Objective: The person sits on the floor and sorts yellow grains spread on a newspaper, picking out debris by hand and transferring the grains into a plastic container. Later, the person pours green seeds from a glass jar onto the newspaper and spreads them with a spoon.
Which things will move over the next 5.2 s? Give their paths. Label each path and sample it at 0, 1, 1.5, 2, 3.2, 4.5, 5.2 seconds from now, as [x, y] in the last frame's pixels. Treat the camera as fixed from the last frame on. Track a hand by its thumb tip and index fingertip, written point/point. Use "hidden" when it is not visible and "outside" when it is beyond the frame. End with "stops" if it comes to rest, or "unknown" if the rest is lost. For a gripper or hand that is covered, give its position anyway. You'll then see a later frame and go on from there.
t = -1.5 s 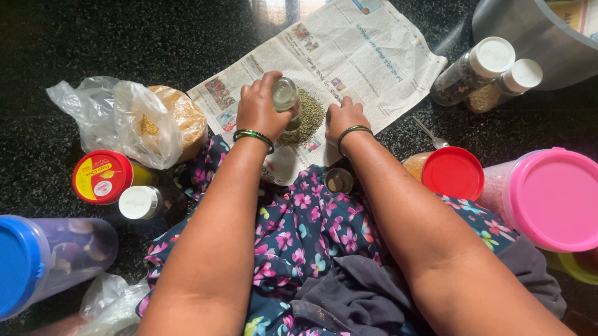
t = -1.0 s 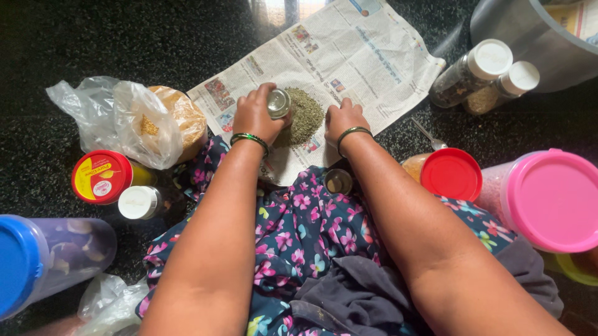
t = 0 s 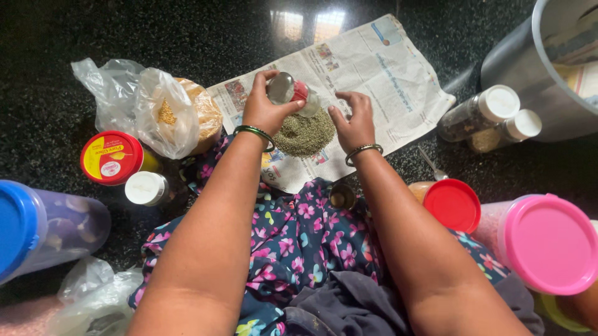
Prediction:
small clear glass jar: [292, 92] [285, 104] [289, 96] [285, 98] [288, 99] [286, 98] [281, 99]
small metal spoon: [432, 164] [432, 164] hidden hidden hidden hidden [388, 90]
left hand: [304, 104]/[279, 73] [280, 136]/[272, 98] [287, 128]/[276, 92] [280, 130]/[270, 95] [282, 133]/[275, 95] [282, 132]/[270, 96] [278, 132]/[264, 104]
right hand: [331, 112]/[337, 96] [323, 123]/[327, 108] [411, 130]/[425, 120] [419, 135]/[430, 129] [430, 164]/[435, 156] [429, 81]/[446, 52] [380, 106]/[381, 98]

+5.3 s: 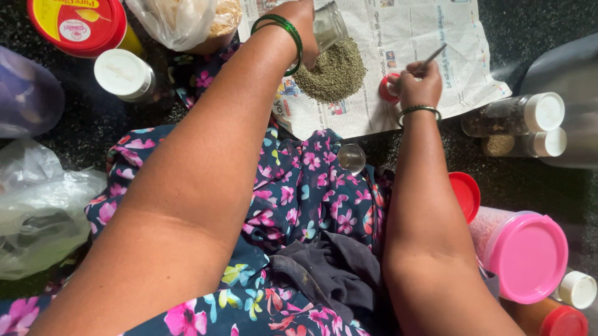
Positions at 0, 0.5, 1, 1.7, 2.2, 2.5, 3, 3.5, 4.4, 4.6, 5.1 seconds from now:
small metal spoon: [427, 63] [361, 57] [348, 58] [372, 43] [373, 43] [375, 42] [376, 39] [381, 37] [404, 78] [435, 105] [415, 47]
left hand: [307, 65]/[302, 28] [306, 66]/[300, 37] [306, 65]/[300, 38] [305, 65]/[300, 34] [305, 63]/[300, 30] [304, 64]/[300, 33] [304, 63]/[299, 30] [304, 63]/[298, 30] [303, 63]/[297, 38] [304, 63]/[297, 39] [299, 68]/[294, 29]
right hand: [405, 72]/[411, 66] [356, 68]/[360, 66] [344, 68]/[350, 64] [358, 58]/[360, 53] [356, 59]/[355, 49] [360, 54]/[359, 48] [365, 46]/[366, 43] [367, 44]/[369, 42] [396, 93]/[401, 92] [430, 120]/[436, 120] [414, 43]/[411, 42]

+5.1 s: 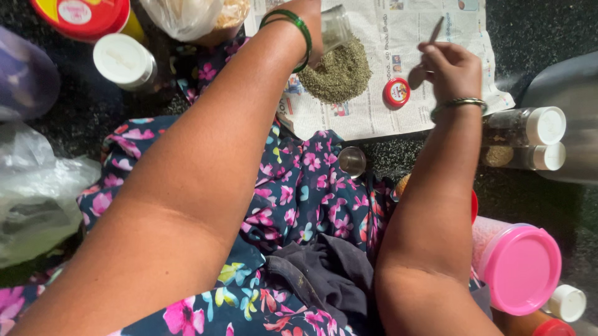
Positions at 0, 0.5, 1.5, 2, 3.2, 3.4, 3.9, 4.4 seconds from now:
small clear glass jar: [334, 28] [323, 47] [323, 55] [324, 51] [324, 48] [323, 48] [325, 51] [328, 49]
small metal spoon: [428, 51] [398, 68] [366, 71] [377, 58] [365, 68] [363, 70] [373, 54] [384, 42]
left hand: [308, 66]/[306, 25] [298, 75]/[298, 35] [301, 85]/[303, 44] [305, 79]/[313, 34] [306, 78]/[309, 31] [308, 77]/[309, 31] [307, 80]/[310, 34] [310, 78]/[309, 36]
right hand: [427, 48]/[424, 46] [402, 64]/[403, 65] [375, 76]/[371, 70] [391, 62]/[385, 56] [379, 80]/[371, 67] [379, 80]/[369, 69] [392, 67]/[382, 53] [403, 52]/[394, 41]

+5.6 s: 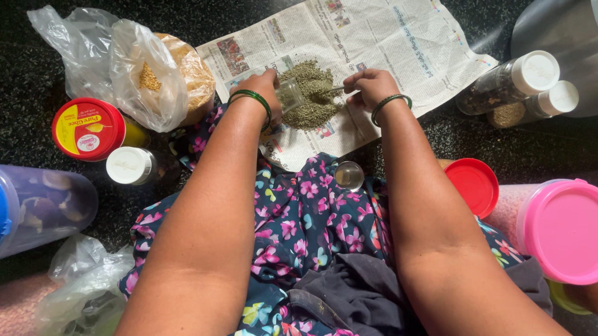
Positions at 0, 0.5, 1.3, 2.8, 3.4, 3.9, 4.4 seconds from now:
small metal spoon: [338, 89] [309, 79] [337, 85] [367, 75] [331, 93] [336, 82] [306, 78]
right hand: [356, 86]/[346, 83] [329, 77]/[320, 76] [352, 90]/[343, 86] [380, 74]/[374, 70] [344, 91]/[334, 88] [352, 79]/[343, 74] [323, 74]/[314, 69]

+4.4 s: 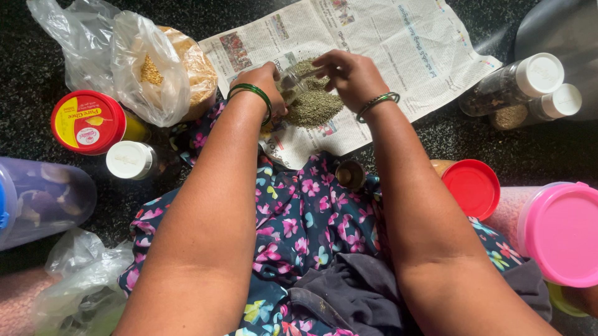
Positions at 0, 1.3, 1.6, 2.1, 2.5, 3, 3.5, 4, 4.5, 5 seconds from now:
small clear glass jar: [287, 86] [287, 87] [286, 88] [289, 87] [285, 82] [283, 75] [292, 84] [288, 68] [286, 67] [283, 63]
small metal spoon: [309, 74] [334, 83] [327, 73] [340, 62] [349, 82] [335, 90] [331, 70] [347, 62] [343, 123] [342, 101]
left hand: [283, 115]/[274, 79] [281, 113]/[271, 77] [282, 115]/[271, 79] [284, 115]/[273, 79] [278, 115]/[270, 79] [277, 111]/[269, 64] [281, 115]/[281, 75] [280, 107]/[275, 67] [276, 110]/[273, 62] [281, 104]/[273, 62]
right hand: [327, 69]/[318, 64] [353, 85]/[338, 78] [350, 72]/[335, 66] [359, 64]/[348, 57] [367, 77]/[355, 75] [353, 86]/[341, 84] [354, 63]/[342, 60] [373, 67]/[362, 57] [361, 116]/[356, 113] [354, 99]/[350, 95]

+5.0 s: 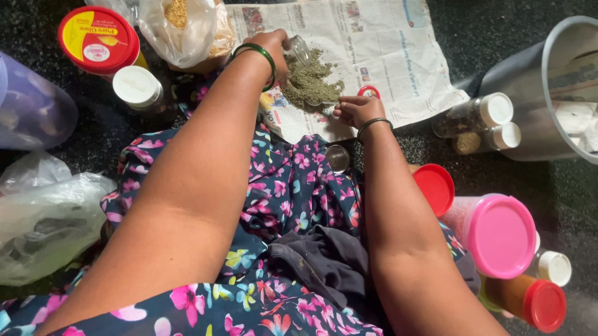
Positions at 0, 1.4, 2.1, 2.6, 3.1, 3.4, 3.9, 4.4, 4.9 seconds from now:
small metal spoon: [332, 104] [343, 69] [329, 97] [333, 83] [321, 59] [339, 53] [340, 106] [335, 82] [344, 68]
right hand: [343, 104]/[340, 100] [360, 73]/[356, 66] [337, 94]/[334, 90] [348, 86]/[344, 80] [340, 61]/[337, 52] [356, 56]/[354, 46] [352, 96]/[353, 100] [349, 81]/[345, 76] [364, 69]/[361, 62]

